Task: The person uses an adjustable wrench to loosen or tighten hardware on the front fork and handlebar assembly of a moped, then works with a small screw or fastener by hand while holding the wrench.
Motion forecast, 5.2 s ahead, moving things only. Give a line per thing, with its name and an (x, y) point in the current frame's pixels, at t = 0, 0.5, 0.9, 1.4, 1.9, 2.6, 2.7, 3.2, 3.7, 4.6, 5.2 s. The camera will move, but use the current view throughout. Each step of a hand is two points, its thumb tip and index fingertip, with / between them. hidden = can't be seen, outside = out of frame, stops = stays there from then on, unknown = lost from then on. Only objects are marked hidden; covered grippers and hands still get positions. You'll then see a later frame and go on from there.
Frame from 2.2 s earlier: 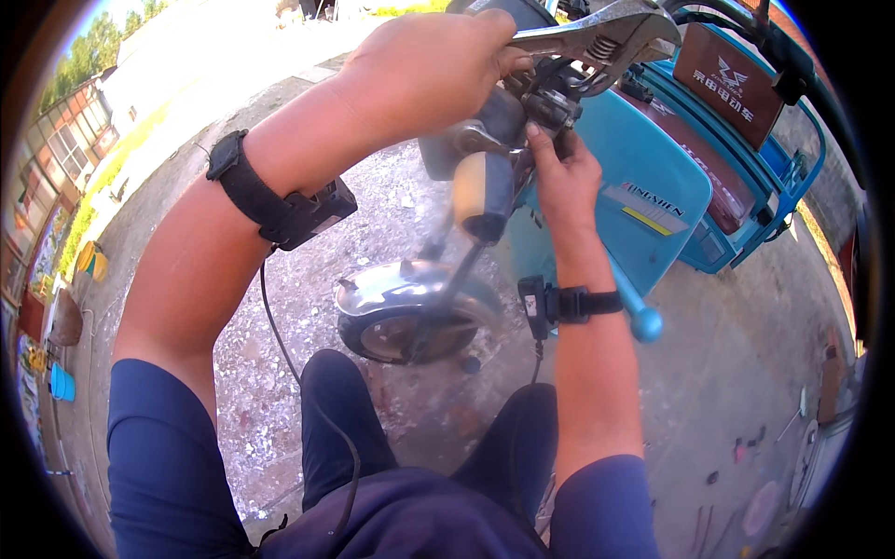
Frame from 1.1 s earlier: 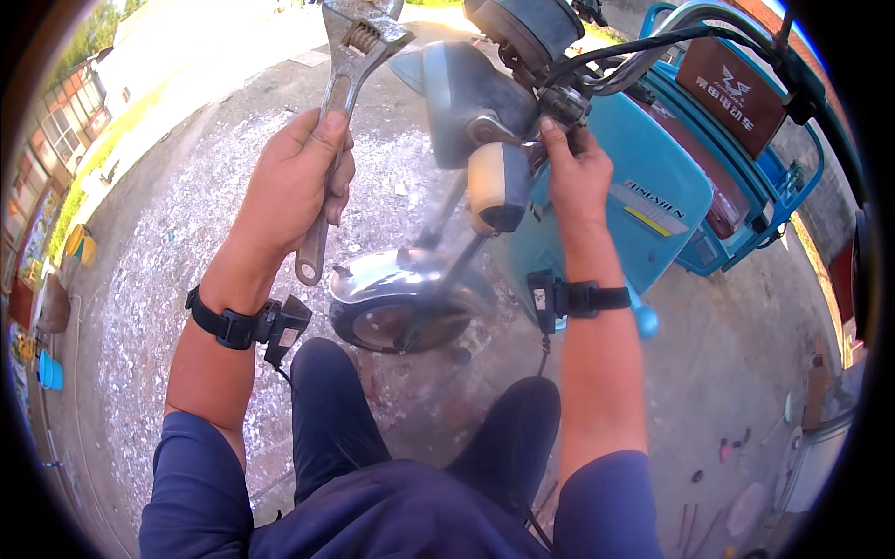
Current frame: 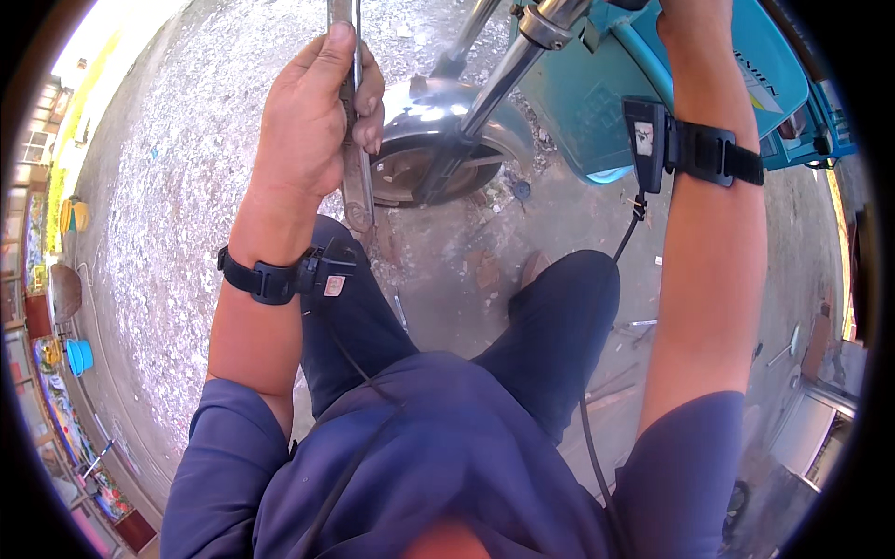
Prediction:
adjustable wrench: (351, 77) (339, 139) (322, 186) (277, 215) (251, 228) (281, 215) (290, 212) (290, 221) (273, 190) (330, 195) (382, 202)
small thin brown pin: hidden hidden hidden hidden hidden hidden hidden hidden hidden (426, 234) (440, 212)
left hand: (341, 27)/(371, 64) (319, 100)/(348, 129) (318, 139)/(329, 155) (259, 169)/(273, 176) (235, 180)/(249, 184) (263, 163)/(277, 169) (272, 158)/(287, 165) (274, 170)/(290, 179) (262, 171)/(275, 181) (337, 179)/(343, 200) (400, 195)/(405, 197)

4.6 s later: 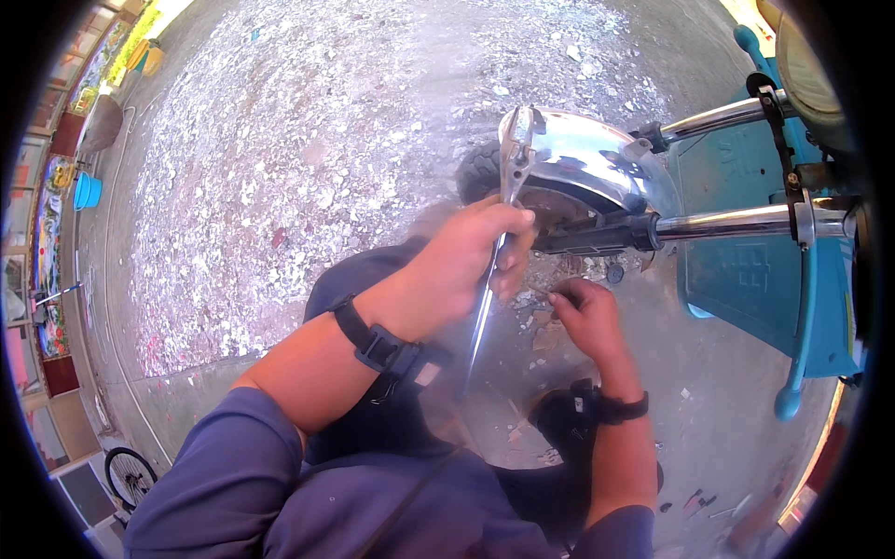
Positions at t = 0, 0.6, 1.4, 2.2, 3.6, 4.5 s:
adjustable wrench: (505, 221) (563, 270) (572, 289) (565, 276) (573, 297) (571, 289)
small thin brown pin: (540, 292) (619, 321) (621, 322) (614, 321) (632, 286) (629, 285)
left hand: (527, 208)/(518, 237) (593, 278)/(588, 277) (604, 313)/(602, 297) (594, 311)/(599, 286) (597, 277)/(601, 294) (602, 281)/(606, 288)
right hand: (556, 299)/(556, 296) (635, 342)/(623, 333) (630, 343)/(634, 329) (612, 341)/(627, 321) (634, 307)/(640, 297) (632, 305)/(637, 298)

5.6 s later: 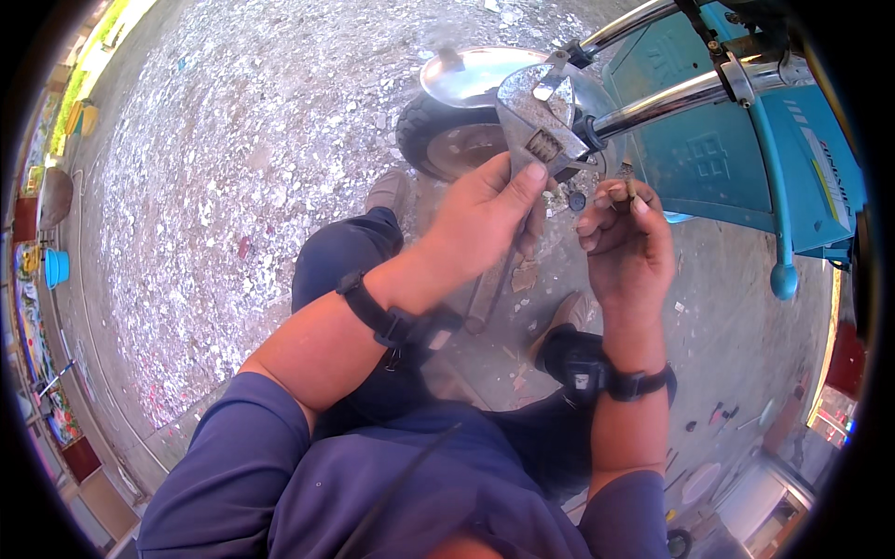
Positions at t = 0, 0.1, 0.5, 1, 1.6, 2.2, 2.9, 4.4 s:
adjustable wrench: (522, 182) (524, 184) (511, 194) (507, 192) (503, 193) (502, 201) (491, 188) (525, 206)
small thin brown pin: (626, 190) (625, 190) (610, 192) (575, 190) (588, 189) (696, 217) (692, 219) (594, 195)
left hand: (538, 168)/(549, 186) (540, 168)/(552, 180) (529, 154)/(546, 159) (518, 137)/(539, 156) (507, 125)/(538, 159) (495, 101)/(502, 190) (473, 72)/(536, 126) (515, 120)/(565, 157)
right hand: (642, 202)/(614, 188) (644, 202)/(616, 188) (628, 201)/(600, 191) (581, 207)/(571, 184) (608, 201)/(602, 179) (717, 240)/(708, 213) (712, 242)/(704, 212) (611, 212)/(606, 187)

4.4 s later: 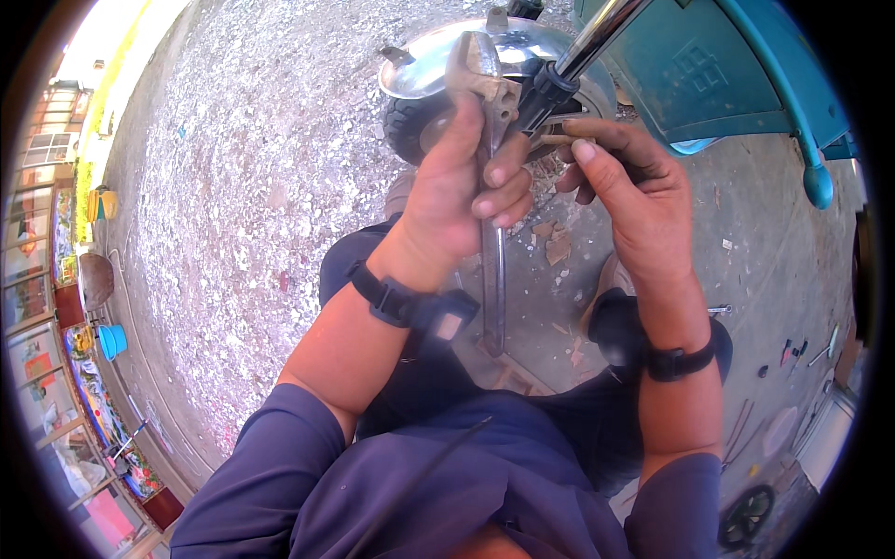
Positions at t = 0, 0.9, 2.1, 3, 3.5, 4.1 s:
adjustable wrench: (491, 175) (497, 173) (501, 165) (506, 165) (503, 166) (524, 190)
small thin brown pin: (557, 140) (536, 129) (545, 130) (553, 136) (552, 138) (568, 185)
left hand: (451, 93)/(517, 111) (472, 97)/(520, 130) (488, 99)/(519, 117) (493, 102)/(520, 134) (483, 100)/(521, 138) (507, 121)/(558, 168)
right hand: (580, 153)/(569, 127) (560, 154)/(559, 132) (557, 142)/(554, 153) (568, 158)/(570, 141) (564, 160)/(567, 140) (593, 202)/(545, 104)

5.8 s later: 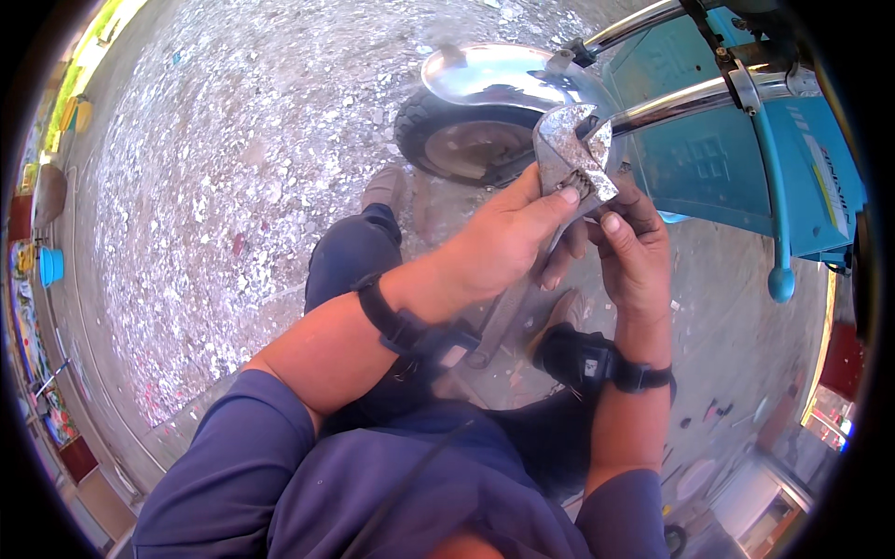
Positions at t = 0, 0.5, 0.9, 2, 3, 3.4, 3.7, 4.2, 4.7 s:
adjustable wrench: (551, 226) (545, 219) (536, 210) stops
small thin brown pin: (597, 214) (587, 214) (580, 204) (577, 197) (579, 200) (579, 201) (575, 203) hidden hidden
left hand: (570, 184)/(592, 192) (571, 187)/(576, 180) (558, 176)/(570, 167) (555, 177)/(567, 159) (561, 185)/(553, 165) (560, 182)/(558, 163) (560, 183)/(558, 168) (570, 197)/(560, 162) (568, 212)/(572, 172)
right hand: (607, 222)/(598, 180) (595, 211)/(592, 179) (587, 210)/(589, 188) (587, 194)/(576, 207) (593, 183)/(574, 211) (591, 199)/(574, 213) (590, 198)/(575, 213) (598, 190)/(580, 230) (602, 200)/(575, 222)

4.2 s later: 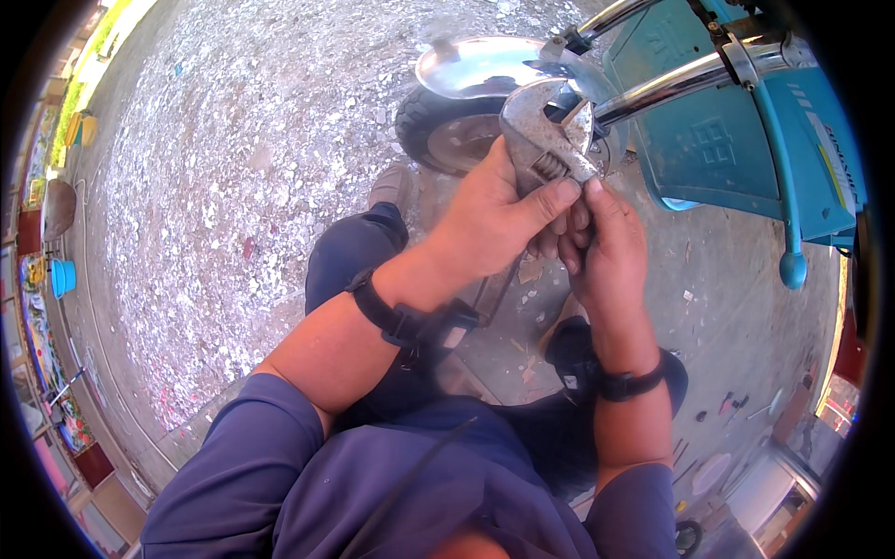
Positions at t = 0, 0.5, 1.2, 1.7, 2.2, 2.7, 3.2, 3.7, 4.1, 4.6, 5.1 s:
adjustable wrench: (529, 196) (531, 199) (547, 257) (553, 255) (577, 203) (574, 205) (575, 199) (572, 206) (586, 225) stops
small thin brown pin: hidden hidden (591, 250) (593, 250) (572, 202) (551, 164) (549, 159) (559, 154) (565, 183) (573, 185) (571, 193)
left hand: (568, 184)/(557, 150) (566, 200)/(569, 160) (588, 252)/(596, 238) (593, 258)/(593, 253) (579, 226)/(568, 202) (574, 219)/(572, 194) (570, 199)/(562, 187) (558, 189)/(542, 169) (553, 177)/(552, 186) (563, 183)/(561, 206) (556, 193)/(563, 201)
right hand: (597, 177)/(581, 218) (602, 187)/(576, 211) (614, 266)/(595, 125) (592, 269)/(597, 127) (585, 199)/(641, 133) (613, 193)/(593, 169) (594, 188)/(584, 166) (608, 178)/(593, 151) (619, 188)/(595, 169) (619, 191)/(585, 184) (618, 188)/(589, 186)

